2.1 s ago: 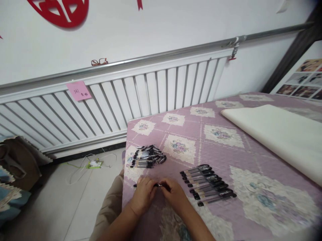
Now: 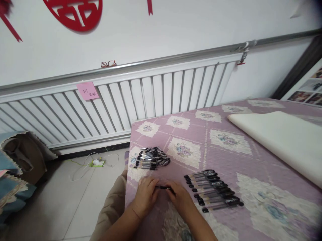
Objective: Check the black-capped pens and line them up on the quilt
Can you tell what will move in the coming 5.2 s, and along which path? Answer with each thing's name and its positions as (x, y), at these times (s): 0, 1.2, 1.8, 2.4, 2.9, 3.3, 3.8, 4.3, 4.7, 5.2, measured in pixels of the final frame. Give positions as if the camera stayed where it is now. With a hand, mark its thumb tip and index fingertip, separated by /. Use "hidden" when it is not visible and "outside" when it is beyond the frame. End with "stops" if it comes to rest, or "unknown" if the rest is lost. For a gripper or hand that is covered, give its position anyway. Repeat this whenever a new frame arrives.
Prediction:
black gel pen with clear barrel: (155, 187) (156, 188) (156, 187) (156, 188) (156, 188) (157, 188) (153, 182) (158, 165) (159, 165) (160, 180)
left hand: (155, 189)/(160, 181) (157, 188)/(159, 188) (157, 188)/(159, 188) (157, 189)/(159, 188) (156, 189)/(159, 188) (156, 188)/(159, 188) (153, 183)/(156, 182) (164, 166)/(164, 166) (165, 166)/(164, 164) (164, 183)/(166, 181)
right hand: (168, 189)/(163, 187) (168, 187)/(168, 194) (168, 188)/(167, 190) (168, 189)/(166, 190) (167, 189)/(165, 189) (168, 190)/(166, 188) (169, 185)/(166, 182) (170, 186)/(167, 187) (170, 187)/(167, 188) (172, 183)/(170, 179)

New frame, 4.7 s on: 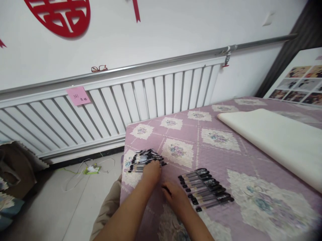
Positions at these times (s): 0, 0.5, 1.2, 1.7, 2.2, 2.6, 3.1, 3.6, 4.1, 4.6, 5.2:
black gel pen with clear barrel: (153, 167) (155, 182) (155, 191) (154, 193) (153, 195) (154, 196) (160, 190) (183, 167) (191, 169) stops
clear pen cap with black clip: hidden (159, 176) (169, 181) (159, 190) (158, 192) (159, 193) (167, 188) (191, 165) (200, 169) stops
left hand: (160, 168)/(158, 166) (158, 184)/(160, 182) (153, 193)/(159, 191) (153, 195)/(157, 196) (151, 199)/(155, 200) (152, 199)/(156, 199) (152, 195)/(156, 193) (176, 171)/(179, 170) (184, 170)/(186, 170) (174, 170)/(177, 167) (147, 175)/(149, 172)
right hand: (165, 188)/(162, 190) (166, 184)/(164, 180) (174, 178)/(173, 176) (163, 188)/(162, 185) (162, 192)/(160, 192) (163, 192)/(160, 192) (171, 189)/(169, 183) (219, 182)/(215, 179) (244, 184)/(240, 182) (224, 178)/(219, 176) (181, 182)/(177, 180)

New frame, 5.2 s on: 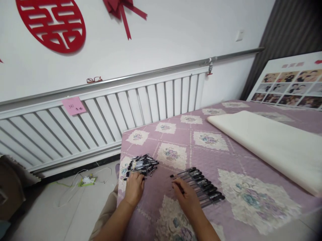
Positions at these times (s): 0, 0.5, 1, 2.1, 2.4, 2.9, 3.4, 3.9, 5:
black gel pen with clear barrel: (134, 178) (136, 181) (141, 180) (145, 199) (142, 200) (143, 200) (143, 201) (139, 202) (141, 201)
left hand: (143, 181)/(145, 178) (145, 177)/(146, 176) (151, 175)/(151, 175) (156, 198)/(159, 191) (152, 198)/(156, 196) (150, 201)/(154, 198) (148, 204)/(152, 192) (142, 204)/(146, 195) (143, 203)/(147, 200)
right hand: (174, 184)/(171, 183) (165, 188)/(162, 187) (165, 188)/(161, 188) (160, 191)/(158, 195) (163, 191)/(160, 193) (162, 198)/(157, 198) (160, 202)/(154, 200) stops

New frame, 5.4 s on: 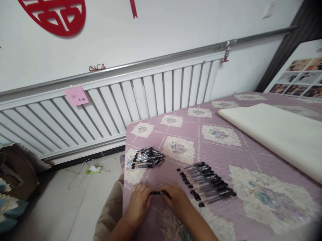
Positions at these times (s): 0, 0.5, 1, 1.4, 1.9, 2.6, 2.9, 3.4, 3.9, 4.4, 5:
black gel pen with clear barrel: (148, 193) (149, 193) (148, 193) (148, 194) (149, 194) (148, 194) (148, 194) (151, 192) (151, 193) (155, 190) (161, 189)
right hand: (165, 194)/(161, 194) (164, 194)/(161, 194) (162, 194)/(160, 192) (162, 194)/(160, 194) (163, 195)/(161, 195) (162, 194)/(161, 195) (161, 194)/(161, 196) (164, 191)/(162, 193) (164, 193)/(163, 196) (166, 190)/(163, 190) (174, 188)/(172, 190)

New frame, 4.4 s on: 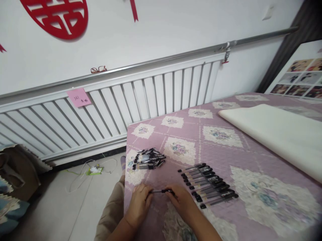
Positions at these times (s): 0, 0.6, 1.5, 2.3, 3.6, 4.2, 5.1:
black gel pen with clear barrel: (156, 191) (162, 190) (151, 184) (158, 167) (154, 192) (157, 194) (157, 194)
clear pen cap with black clip: hidden hidden hidden hidden (174, 184) (171, 185) (163, 192)
left hand: (151, 194)/(154, 191) (151, 192)/(154, 190) (152, 188)/(156, 184) (162, 168)/(160, 166) (156, 194)/(160, 193) (155, 196)/(158, 197) (156, 196)/(160, 194)
right hand: (167, 191)/(164, 191) (175, 189)/(173, 191) (175, 187)/(172, 185) (174, 190)/(170, 190) (176, 181)/(175, 178) (173, 184)/(172, 180) (168, 194)/(164, 192)

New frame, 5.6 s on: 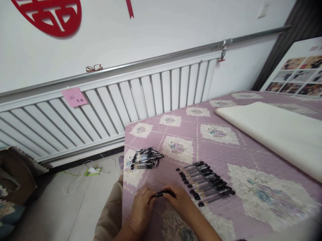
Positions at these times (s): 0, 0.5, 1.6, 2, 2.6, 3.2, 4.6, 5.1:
black gel pen with clear barrel: (155, 195) (158, 195) (230, 205) (224, 208) (221, 206) stops
clear pen cap with black clip: (161, 193) (165, 192) (244, 202) (240, 204) (235, 201) stops
left hand: (153, 197)/(158, 196) (156, 200)/(158, 192) (162, 205)/(163, 202) (162, 205)/(163, 202) (162, 205)/(163, 201) (161, 205)/(163, 201) (160, 202)/(164, 202) (157, 203)/(164, 201)
right hand: (165, 194)/(161, 192) (168, 193)/(165, 189) (248, 199)/(248, 194) (241, 199)/(240, 194) (237, 197)/(235, 193) (242, 199)/(237, 193) (166, 203)/(161, 202) (165, 195)/(162, 194)

